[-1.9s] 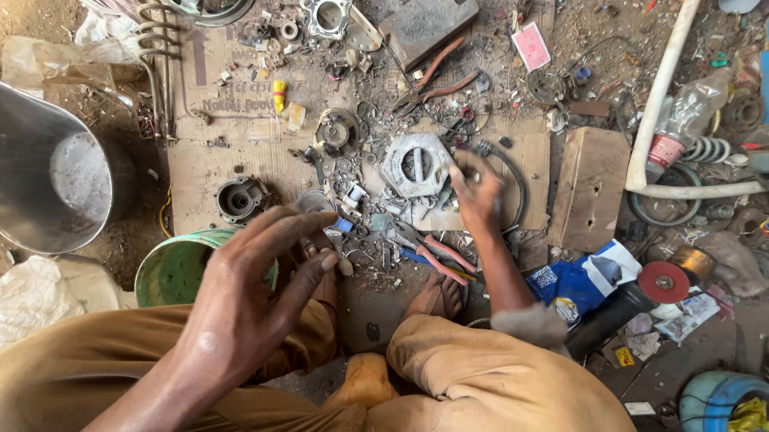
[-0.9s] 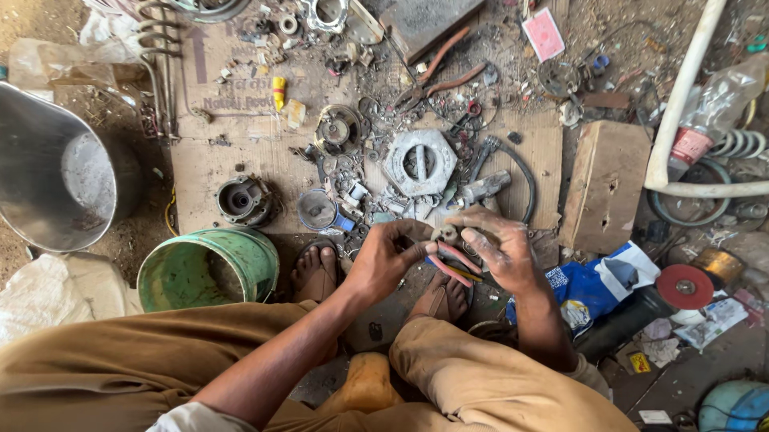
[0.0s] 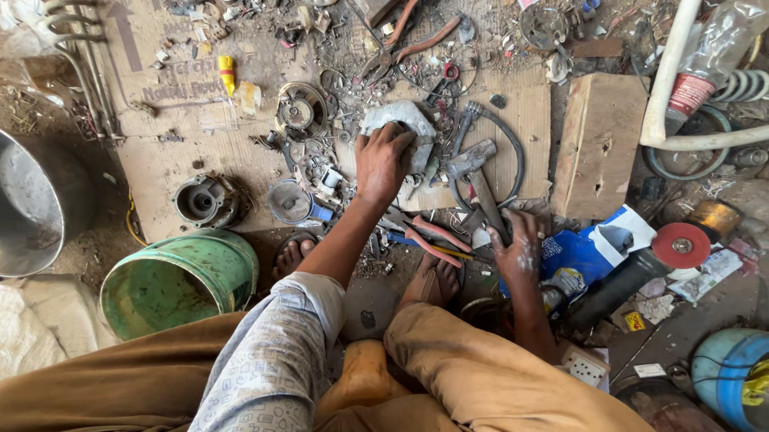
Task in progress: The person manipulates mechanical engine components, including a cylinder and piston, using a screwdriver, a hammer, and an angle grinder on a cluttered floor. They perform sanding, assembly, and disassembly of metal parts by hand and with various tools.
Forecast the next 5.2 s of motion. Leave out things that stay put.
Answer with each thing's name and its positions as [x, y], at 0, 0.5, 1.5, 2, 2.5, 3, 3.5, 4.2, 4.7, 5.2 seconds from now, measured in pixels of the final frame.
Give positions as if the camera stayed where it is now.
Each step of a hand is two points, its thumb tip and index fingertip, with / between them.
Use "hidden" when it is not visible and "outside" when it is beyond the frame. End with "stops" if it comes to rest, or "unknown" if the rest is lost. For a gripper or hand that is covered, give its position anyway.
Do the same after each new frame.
small round metal fitting: [407, 146] [409, 143] [396, 141] hidden hidden hidden [393, 192] [425, 155] [540, 275] outside
hammer with wooden handle: [482, 186] [483, 182] [460, 172] [448, 182] outside [504, 206] [494, 214] [494, 207] [487, 389] [487, 389]
left hand: [413, 147]/[413, 135] [414, 149]/[411, 139] [401, 152]/[394, 125] [353, 187]/[342, 166] [330, 182]/[320, 162] [325, 194]/[315, 173] [394, 191]/[390, 170] [428, 160]/[430, 151] [515, 299]/[519, 261] outside
right hand: [491, 229]/[506, 211] [496, 226]/[512, 210] [476, 214]/[488, 184] [467, 218]/[479, 192] [543, 259]/[545, 234] [511, 241]/[531, 204] [507, 245]/[523, 215] [499, 241]/[512, 214] [623, 314]/[633, 268] outside

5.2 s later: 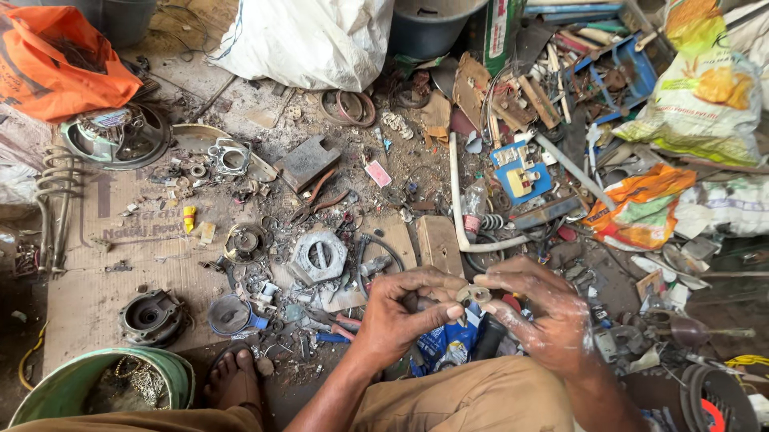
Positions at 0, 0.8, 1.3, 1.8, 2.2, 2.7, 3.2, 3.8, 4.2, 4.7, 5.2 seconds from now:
small round metal fitting: [473, 296] [415, 257] [330, 253] [328, 254] [329, 254] [328, 254] [329, 256] [331, 251] stops
hammer with wooden handle: [405, 296] [405, 296] [387, 287] [385, 279] [366, 271] [380, 268] [393, 269] [376, 270] [414, 266] [426, 264] [427, 262]
left hand: [457, 310]/[461, 288] [404, 270]/[405, 253] [330, 255]/[330, 247] [333, 255]/[333, 246] [334, 256]/[333, 248] [335, 258]/[334, 250] [335, 258]/[333, 250] [335, 255]/[334, 247] stops
right hand: [486, 302]/[484, 277] [472, 264]/[471, 241] [397, 321]/[407, 304] [397, 309]/[404, 301] [379, 298]/[382, 291] [384, 303]/[392, 295] [390, 297]/[393, 300] [385, 298]/[391, 300] [402, 295]/[408, 291] [405, 290]/[408, 289] [407, 295]/[411, 297]

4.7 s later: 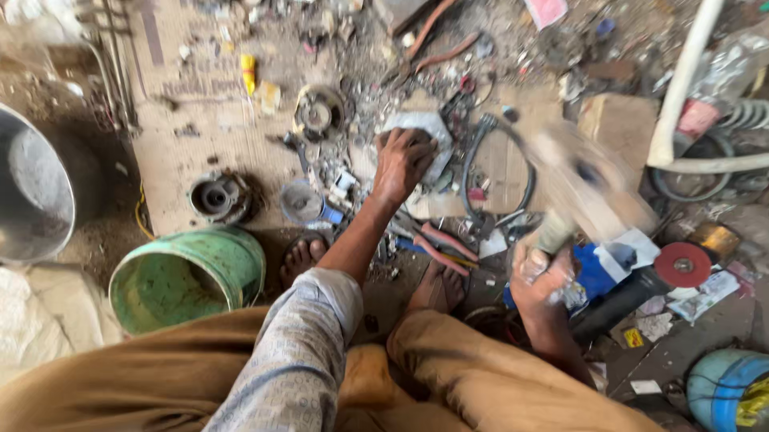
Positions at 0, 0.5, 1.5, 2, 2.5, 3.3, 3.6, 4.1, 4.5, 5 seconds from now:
small round metal fitting: [425, 149] [427, 152] [427, 158] [428, 156] [435, 160] [603, 403] outside outside outside outside
hammer with wooden handle: [571, 206] [572, 199] [518, 186] [491, 179] [529, 196] outside stops
left hand: [433, 155]/[433, 148] [436, 157]/[434, 155] [436, 163]/[434, 160] [434, 162]/[438, 157] [440, 164]/[441, 149] [569, 408]/[598, 375] outside outside outside outside
right hand: [522, 238]/[527, 234] [523, 243]/[529, 241] [513, 237]/[515, 240] [495, 229]/[497, 229] [525, 236]/[542, 236] outside/[712, 402] outside outside outside outside

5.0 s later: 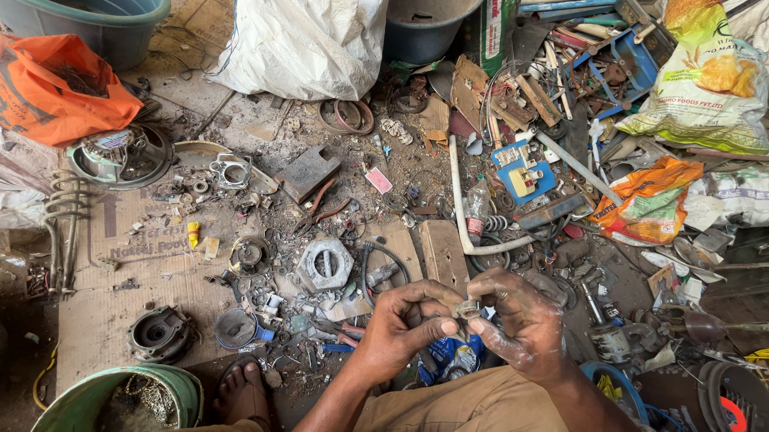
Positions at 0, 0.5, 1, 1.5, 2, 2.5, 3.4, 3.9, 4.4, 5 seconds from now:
small round metal fitting: [467, 310] [468, 309] [465, 316] [466, 317] [464, 313] [464, 312] [457, 302] [334, 269] [296, 310] [289, 308]
hammer with wooden handle: [425, 358] [425, 358] [425, 358] [425, 358] [425, 358] [425, 358] [425, 358] [425, 358] [388, 300] [388, 292]
left hand: [453, 325]/[459, 305] [455, 325]/[461, 302] [460, 328]/[463, 310] [451, 331]/[449, 310] [449, 331]/[446, 285] [444, 318]/[445, 273] [444, 313]/[445, 290] [336, 273]/[334, 264] [289, 295]/[293, 297] [291, 291]/[294, 298]
right hand: [475, 325]/[476, 291] [477, 324]/[478, 287] [475, 324]/[480, 300] [476, 328]/[486, 299] [476, 326]/[489, 296] [477, 325]/[489, 293] [471, 313]/[479, 282] [465, 275]/[459, 256] [403, 337]/[412, 321] [406, 331]/[410, 326]

